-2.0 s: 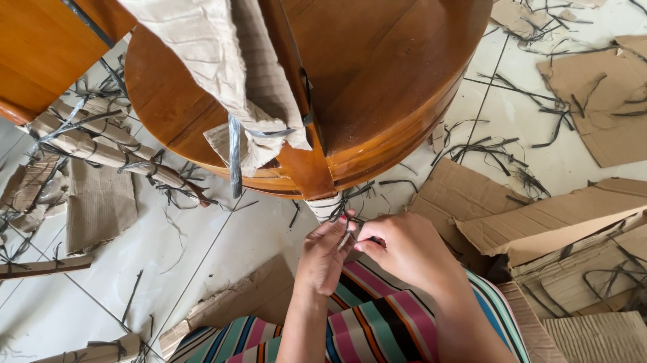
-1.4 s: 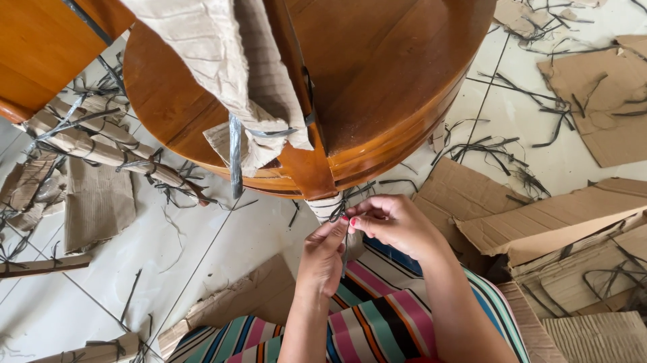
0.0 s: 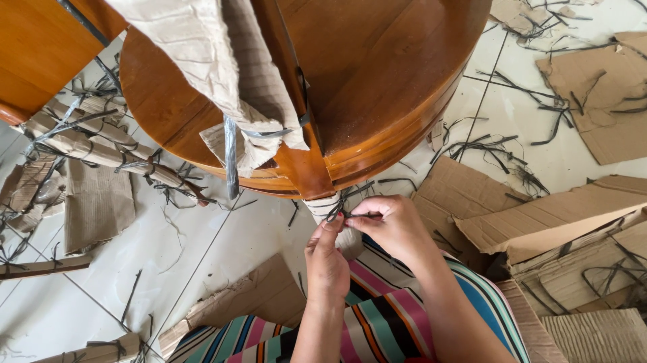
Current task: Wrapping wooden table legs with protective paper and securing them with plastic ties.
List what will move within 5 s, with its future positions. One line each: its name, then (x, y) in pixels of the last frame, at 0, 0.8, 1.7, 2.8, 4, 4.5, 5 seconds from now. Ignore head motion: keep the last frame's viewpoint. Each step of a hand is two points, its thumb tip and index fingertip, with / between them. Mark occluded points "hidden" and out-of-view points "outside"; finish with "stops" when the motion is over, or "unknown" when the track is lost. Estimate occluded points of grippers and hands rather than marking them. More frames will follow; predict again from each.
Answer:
left hand: (334, 223)/(341, 218) (341, 225)/(348, 230) (341, 228)/(333, 223) (322, 284)/(320, 279) (367, 333)/(368, 321) (441, 334)/(440, 341) (436, 331)/(434, 343)
right hand: (352, 225)/(353, 221) (356, 218)/(349, 209) (353, 219)/(346, 218) (378, 216)/(379, 214) (406, 305)/(403, 293) (405, 245)/(408, 236) (401, 210)/(391, 209)

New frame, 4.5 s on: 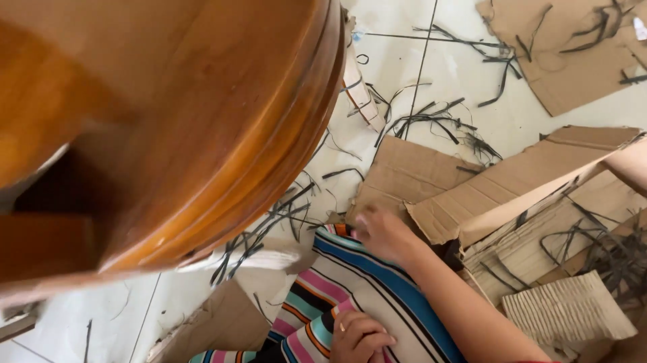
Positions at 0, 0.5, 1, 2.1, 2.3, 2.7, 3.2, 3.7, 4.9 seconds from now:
dark plastic tie: hidden (338, 200) (345, 270) (273, 320) (272, 311) (230, 325) (318, 273) (309, 216) (270, 288)
left hand: (389, 336)/(390, 342) (386, 331)/(386, 343) (363, 333)/(355, 315) (307, 332)/(321, 346) (312, 348)/(321, 340) (227, 322)/(257, 312) (246, 302)/(256, 296) (243, 275)/(217, 263) (273, 290)/(271, 277)
right hand: (356, 236)/(359, 226) (348, 199)/(341, 197) (400, 257)/(341, 270) (245, 327)/(232, 325) (251, 314)/(232, 314) (266, 316)/(254, 309) (364, 238)/(359, 234) (312, 213)/(306, 209) (278, 306)/(267, 298)

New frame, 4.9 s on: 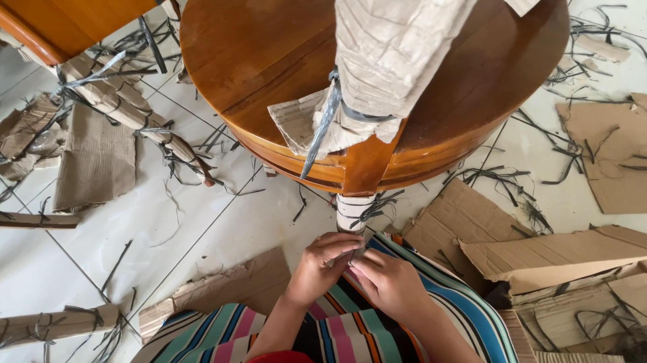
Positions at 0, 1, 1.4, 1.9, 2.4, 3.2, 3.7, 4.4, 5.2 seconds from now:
dark plastic tie: (354, 254) (347, 237) (353, 237) (348, 236) (366, 229) (371, 234) (373, 227) (354, 231) (354, 226)
left hand: (350, 259)/(360, 245) (339, 244)/(332, 221) (351, 251)/(357, 246) (327, 246)/(340, 253) (356, 243)/(365, 240) (366, 240)/(370, 232) (358, 238)/(365, 233) (341, 235)/(344, 234) (353, 254)/(329, 234)
right hand: (357, 271)/(352, 261) (362, 255)/(352, 247) (361, 251)/(358, 246) (376, 235)/(374, 232) (382, 223)/(381, 216) (380, 243)/(378, 241) (376, 230)/(373, 230) (360, 237)/(364, 232) (363, 237)/(360, 234)

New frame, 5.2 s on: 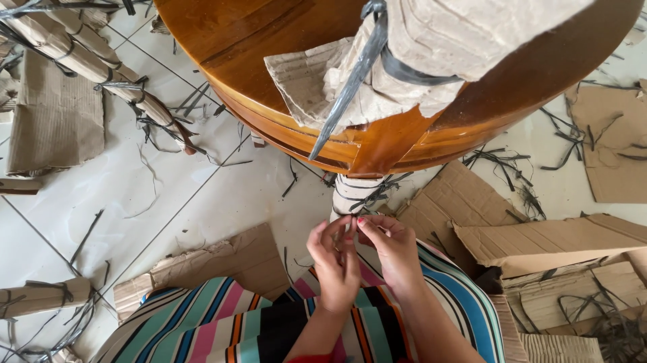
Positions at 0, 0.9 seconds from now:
left hand: (352, 244)/(329, 222) (345, 224)/(331, 227)
right hand: (363, 226)/(359, 221) (378, 205)/(377, 202)

